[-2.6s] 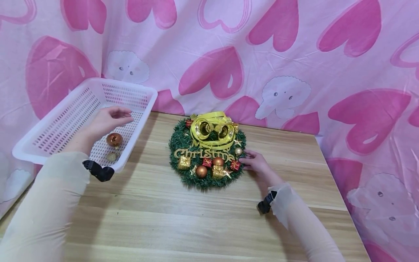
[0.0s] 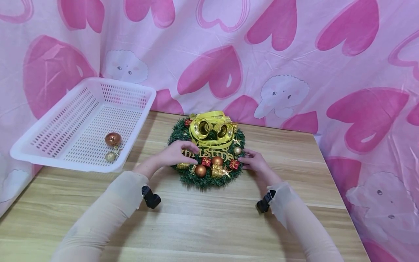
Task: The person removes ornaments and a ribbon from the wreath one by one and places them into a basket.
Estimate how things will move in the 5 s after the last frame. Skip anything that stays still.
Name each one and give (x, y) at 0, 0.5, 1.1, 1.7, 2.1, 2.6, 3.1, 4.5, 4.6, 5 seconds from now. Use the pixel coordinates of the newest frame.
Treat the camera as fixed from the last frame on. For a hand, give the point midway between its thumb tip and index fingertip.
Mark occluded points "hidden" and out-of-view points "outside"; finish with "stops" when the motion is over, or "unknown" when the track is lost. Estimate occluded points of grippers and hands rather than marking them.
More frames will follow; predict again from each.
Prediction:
matte copper ball ornament: (200, 171) (200, 171) (201, 171) (203, 171) (203, 171) (202, 169) (200, 164) (189, 141) (188, 140) (184, 136)
left hand: (199, 158) (201, 167) (201, 172) (204, 173) (205, 173) (204, 171) (202, 166) (191, 141) (191, 141) (186, 135)

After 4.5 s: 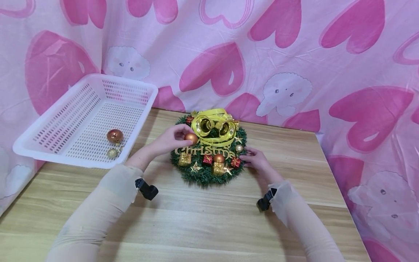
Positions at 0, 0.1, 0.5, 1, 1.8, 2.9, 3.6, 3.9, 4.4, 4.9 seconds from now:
matte copper ball ornament: (191, 138) (190, 138) (186, 133) (176, 123) (148, 113) (114, 111) (111, 115) (114, 121) (117, 129) (125, 138)
left hand: (193, 139) (193, 138) (188, 133) (177, 122) (149, 111) (115, 108) (112, 114) (114, 121) (117, 128) (118, 129)

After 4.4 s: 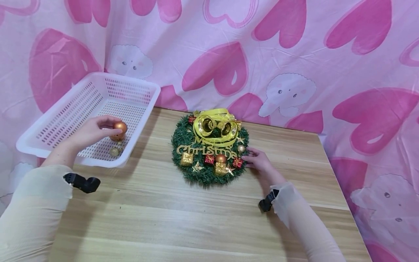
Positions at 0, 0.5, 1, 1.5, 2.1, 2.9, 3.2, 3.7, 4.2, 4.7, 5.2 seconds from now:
matte copper ball ornament: (120, 128) (128, 137) stops
left hand: (120, 127) (120, 128) (134, 117) (153, 115) (176, 120) (205, 132) (211, 136) (218, 142) (222, 149) (225, 156) (222, 160)

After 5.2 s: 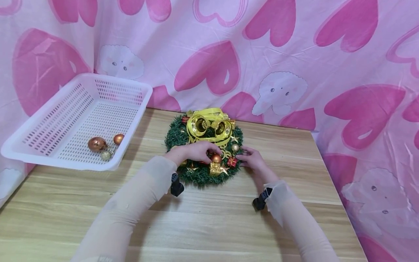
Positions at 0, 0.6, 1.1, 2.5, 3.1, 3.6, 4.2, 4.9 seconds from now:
matte copper ball ornament: (216, 159) (217, 159) (217, 153) (210, 139) (204, 133) (197, 126) (174, 113) (134, 102)
left hand: (217, 159) (218, 160) (219, 154) (212, 141) (205, 134) (197, 127) (174, 113) (135, 101)

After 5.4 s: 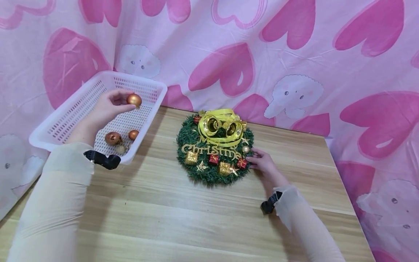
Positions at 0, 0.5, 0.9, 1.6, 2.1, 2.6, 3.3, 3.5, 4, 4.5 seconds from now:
matte copper ball ornament: (134, 100) (122, 101) (122, 107) (120, 117) (122, 124) (129, 141) stops
left hand: (134, 100) (122, 101) (121, 106) (120, 117) (123, 123) (123, 126) (142, 113) (151, 111) (172, 111) (198, 116)

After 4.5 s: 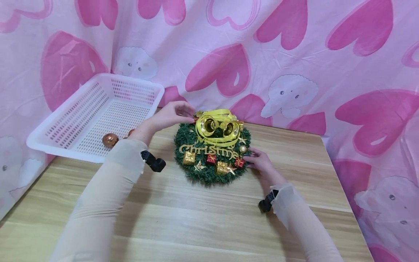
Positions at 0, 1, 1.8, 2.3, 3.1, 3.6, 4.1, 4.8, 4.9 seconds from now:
small gold ball ornament: (243, 149) (243, 149) (243, 149) (243, 150) (243, 150) (244, 148) (245, 144) (240, 136) (238, 135)
left hand: (194, 116) (230, 129) (247, 138) (249, 145) (245, 152) (247, 150) (247, 146) (244, 139) (242, 137)

